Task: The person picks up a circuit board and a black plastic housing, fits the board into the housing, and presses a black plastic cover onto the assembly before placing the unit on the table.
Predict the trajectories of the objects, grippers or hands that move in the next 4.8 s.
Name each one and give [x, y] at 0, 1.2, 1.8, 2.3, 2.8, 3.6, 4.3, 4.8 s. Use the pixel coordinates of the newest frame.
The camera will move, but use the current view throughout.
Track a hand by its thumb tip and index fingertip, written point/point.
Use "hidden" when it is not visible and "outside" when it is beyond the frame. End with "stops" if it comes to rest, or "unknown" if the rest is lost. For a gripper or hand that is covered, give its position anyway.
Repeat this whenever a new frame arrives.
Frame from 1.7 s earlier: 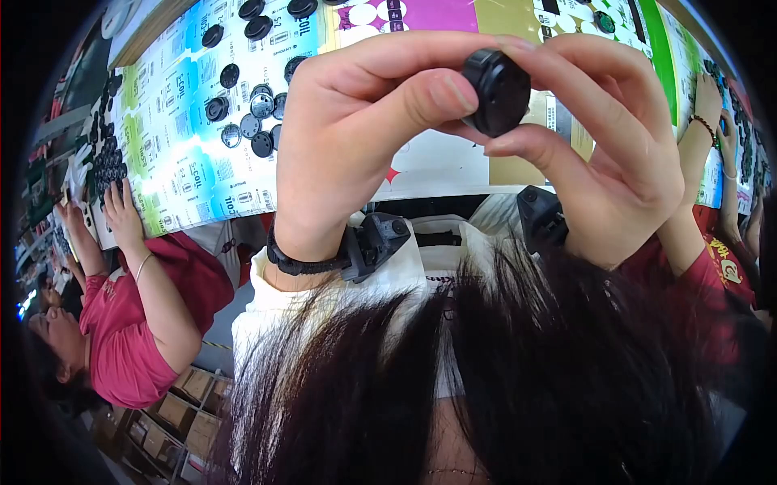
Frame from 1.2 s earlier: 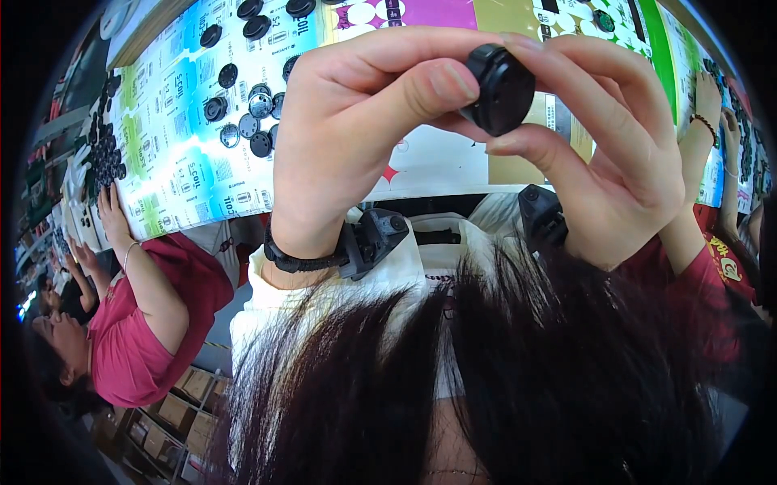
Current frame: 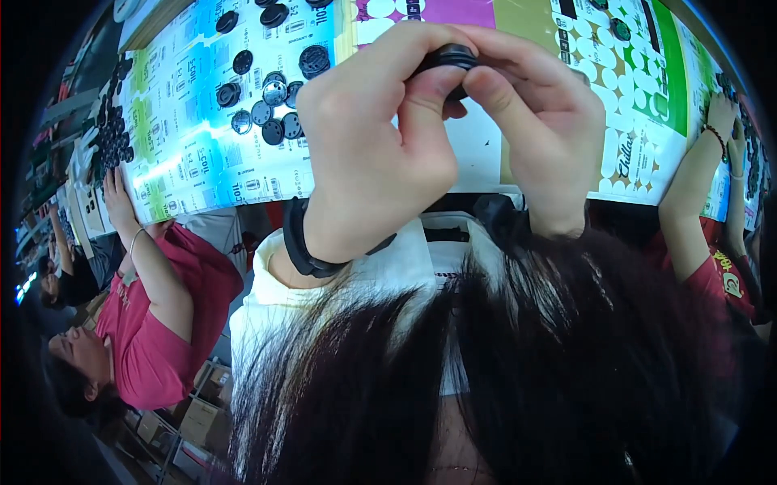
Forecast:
round black housing with circuit board: [447, 61] hidden [232, 13] stops
round black plastic cover: [452, 73] hidden [232, 13] stops
round black housing with circuit board: hidden [624, 7] [622, 35] [614, 78] [514, 36] [567, 85] [543, 89] [327, 19]
round black plastic cover: hidden hidden [691, 126] [644, 82] [590, 77] [568, 98] [546, 99] [327, 19]
left hand: [436, 62]/[455, 45] outside [599, 13]/[597, 2] [620, 73]/[614, 71] [520, 28]/[526, 23] [534, 75]/[547, 27] [527, 93]/[539, 45] [317, 13]/outside
right hand: [462, 82]/[451, 34] [329, 65]/[322, 60] [685, 133]/[689, 109] [623, 94]/[639, 59] [567, 97]/[600, 54] [549, 129]/[593, 65] [543, 111]/[580, 67] [425, 53]/[415, 12]

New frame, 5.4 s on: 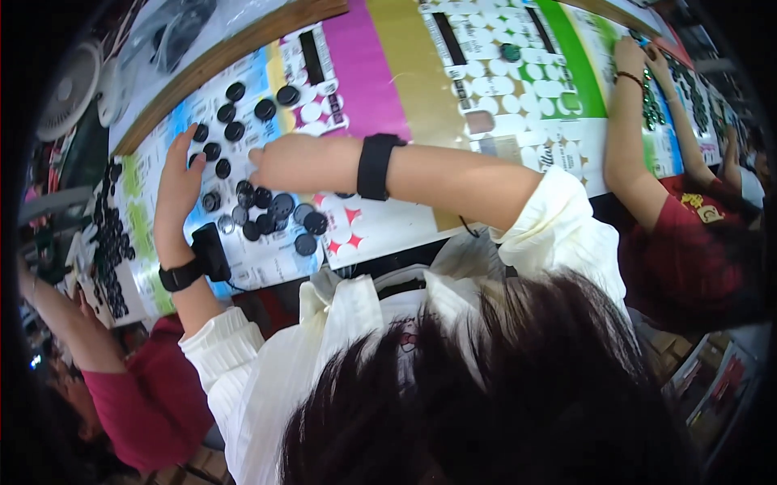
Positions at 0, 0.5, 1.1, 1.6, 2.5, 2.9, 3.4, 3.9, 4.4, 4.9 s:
round black housing with circuit board: [510, 52] [510, 52] [516, 79] [428, 154] [410, 167] [411, 174] [408, 180] [416, 170] [401, 167] [365, 154]
round black plastic cover: [364, 130] [452, 102] [575, 148] [471, 139] [435, 159] [419, 183] [419, 180] [419, 178] [396, 183] [353, 158]
left hand: [198, 151]/[191, 123] [468, 35]/[452, 20] [528, 91]/[520, 68] [447, 165]/[447, 135] [399, 178]/[408, 130] [401, 194]/[416, 130] [403, 198]/[414, 131] [409, 188]/[417, 132] [401, 175]/[410, 149] [346, 142]/[358, 124]
right hand: [278, 179]/[265, 175] [453, 106]/[443, 90] [577, 151]/[583, 124] [481, 144]/[481, 105] [439, 178]/[438, 129] [421, 212]/[426, 146] unknown

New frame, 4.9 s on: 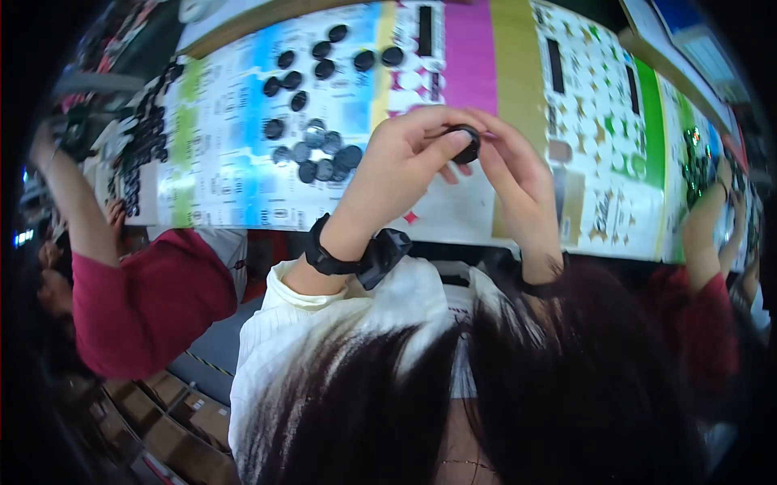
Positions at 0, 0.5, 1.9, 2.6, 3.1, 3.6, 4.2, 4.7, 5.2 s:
round black housing with circuit board: [460, 143] [258, 81] hidden hidden hidden hidden hidden hidden hidden
round black plastic cover: [460, 143] [258, 81] hidden hidden hidden hidden hidden hidden hidden
round black assembled unit: [324, 69] [324, 69] [253, 88] [247, 94] hidden hidden hidden hidden hidden
round black assembled unit: [322, 50] [322, 50] [251, 72] [247, 76] hidden hidden hidden hidden hidden
round black assembled unit: [364, 59] [364, 59] [268, 83] [264, 92] [287, 75] [240, 82] hidden hidden hidden
round black assembled unit: [392, 56] [392, 56] [392, 56] [392, 56] [276, 62] hidden hidden hidden hidden
left hand: [451, 126]/[468, 113] [268, 82]/[263, 63] [245, 102]/[237, 79] [250, 101]/[236, 69] [303, 80]/[287, 44] [258, 97]/[255, 71] [217, 101]/[205, 78] [251, 144]/[219, 111] [302, 156]/[275, 107]
right hand: [485, 153]/[478, 115] [436, 117]/[430, 55] [286, 98]/[255, 66] [378, 37]/outside [303, 73]/[291, 48] [412, 41]/outside [560, 158]/[568, 95] [697, 164]/[700, 157] [693, 232]/[696, 225]

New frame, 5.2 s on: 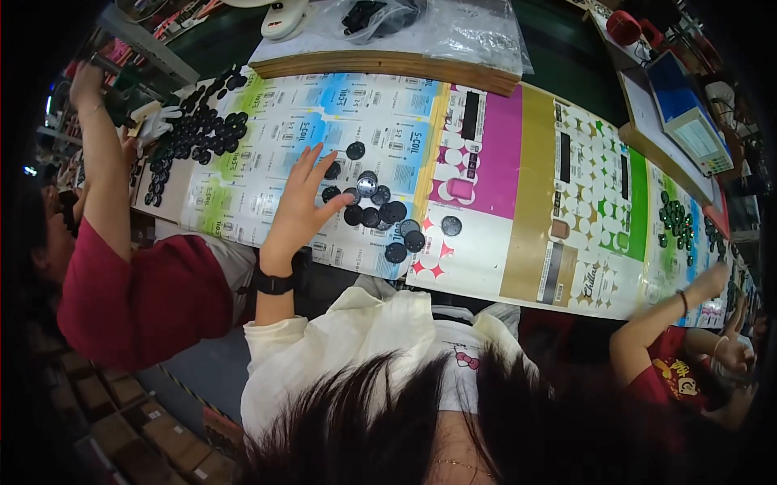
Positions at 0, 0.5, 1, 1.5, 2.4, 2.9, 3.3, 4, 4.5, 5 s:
round black assembled unit: [330, 170] [330, 170] [362, 150] [246, 130] hidden hidden hidden hidden hidden hidden
left hand: [346, 201]/[334, 151] [363, 179]/[362, 139] [356, 168]/[366, 143] [238, 140]/[259, 114] [348, 26]/[349, 24] [387, 22]/[385, 15] [401, 44]/[391, 15] [379, 128]/[378, 114] [377, 63]/[380, 46] [376, 81]/[382, 60]
right hand: [669, 290]/[672, 284] [656, 303]/[659, 298] [659, 269]/[662, 264] [657, 237]/[658, 231] [625, 275]/[625, 266] [476, 100]/[465, 71] [381, 17]/[383, 7] unknown

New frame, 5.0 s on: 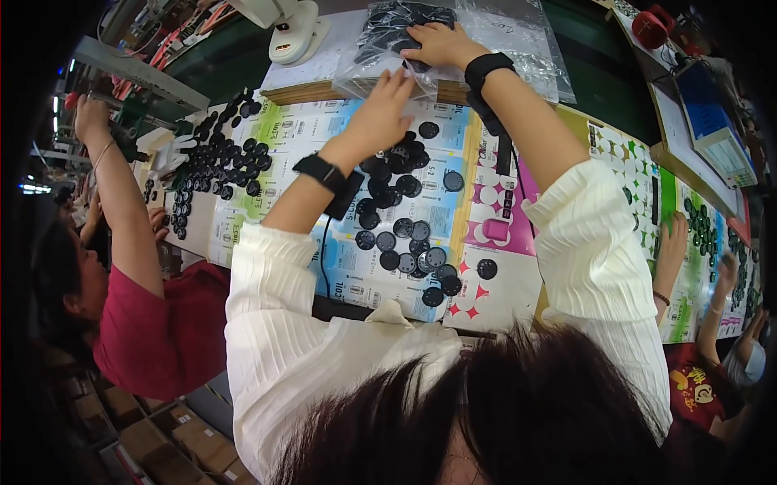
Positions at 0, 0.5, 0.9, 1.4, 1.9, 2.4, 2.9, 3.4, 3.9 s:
round black housing with circuit board: hidden [625, 203] [625, 203] [625, 203] [625, 203] [628, 202] [515, 180] [515, 180] [545, 243]
round black plastic cover: hidden hidden hidden hidden hidden hidden hidden [516, 242] [574, 276]
round black housing with circuit board: hidden [632, 229] [632, 229] [632, 229] [632, 229] [594, 212] [544, 193] [549, 202] [549, 202]
clear plastic bag of black covers: [398, 40] [405, 56] stops
bunch of round black plastic covers: [395, 170] [400, 160] [452, 193] [472, 249] [517, 273] stops
left hand: [408, 108]/[414, 84] [393, 176]/[383, 134] [406, 216]/[393, 159] [452, 247]/[441, 184] [541, 430]/[570, 427] [540, 439]/[564, 427] [501, 208]/[503, 191] [516, 186]/[518, 171] [554, 254]/[559, 239]
right hand: [402, 55]/[408, 28] [424, 59]/[405, 48] [442, 185]/[431, 141] [497, 282]/[484, 233] [576, 291]/[592, 255] [617, 201]/[638, 180] [531, 205]/[534, 169] [519, 248]/[518, 231] [583, 278]/[584, 265]

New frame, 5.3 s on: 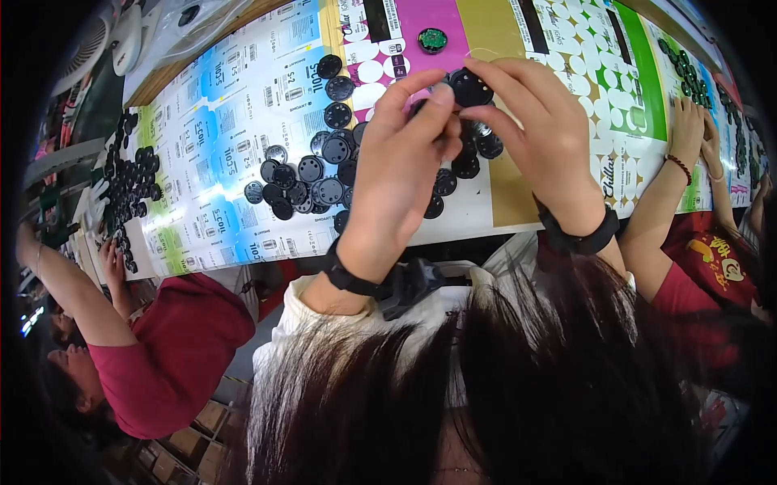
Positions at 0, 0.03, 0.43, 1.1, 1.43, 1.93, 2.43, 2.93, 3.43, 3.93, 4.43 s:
round black housing with circuit board: [425, 112] [435, 123] [462, 150] [460, 149] [466, 143] [456, 137] [444, 139] [272, 85] [279, 78] stops
round black plastic cover: [470, 87] [473, 86] [479, 128] [481, 155] [483, 148] [467, 142] [446, 143] [272, 85] [279, 78] stops
round black housing with circuit board: [432, 40] [432, 40] [432, 40] [432, 40] [432, 40] [432, 40] [432, 40] [432, 40] [439, 44] [497, 65] [507, 79]
round black plastic cover: hidden hidden hidden [460, 96] [460, 96] [460, 96] [460, 96] [461, 92] [501, 75] [534, 70] [537, 84]
left hand: [440, 99]/[440, 76] [435, 97]/[441, 74] [441, 134]/[473, 104] [439, 145]/[473, 119] [445, 143]/[479, 114] [453, 151]/[456, 116] [441, 148]/[458, 124] [271, 104]/[273, 74] [442, 54]/[445, 31] [500, 77]/[499, 59] [499, 85]/[495, 55]
right hand: [482, 113]/[483, 63] [485, 112]/[485, 63] [482, 154]/[480, 88] [476, 195]/[477, 113] [478, 188]/[484, 111] [472, 165]/[474, 112] [456, 149]/[446, 106] [472, 97]/[466, 78] [515, 94]/[497, 73] [525, 114]/[527, 50] [525, 116]/[532, 58]

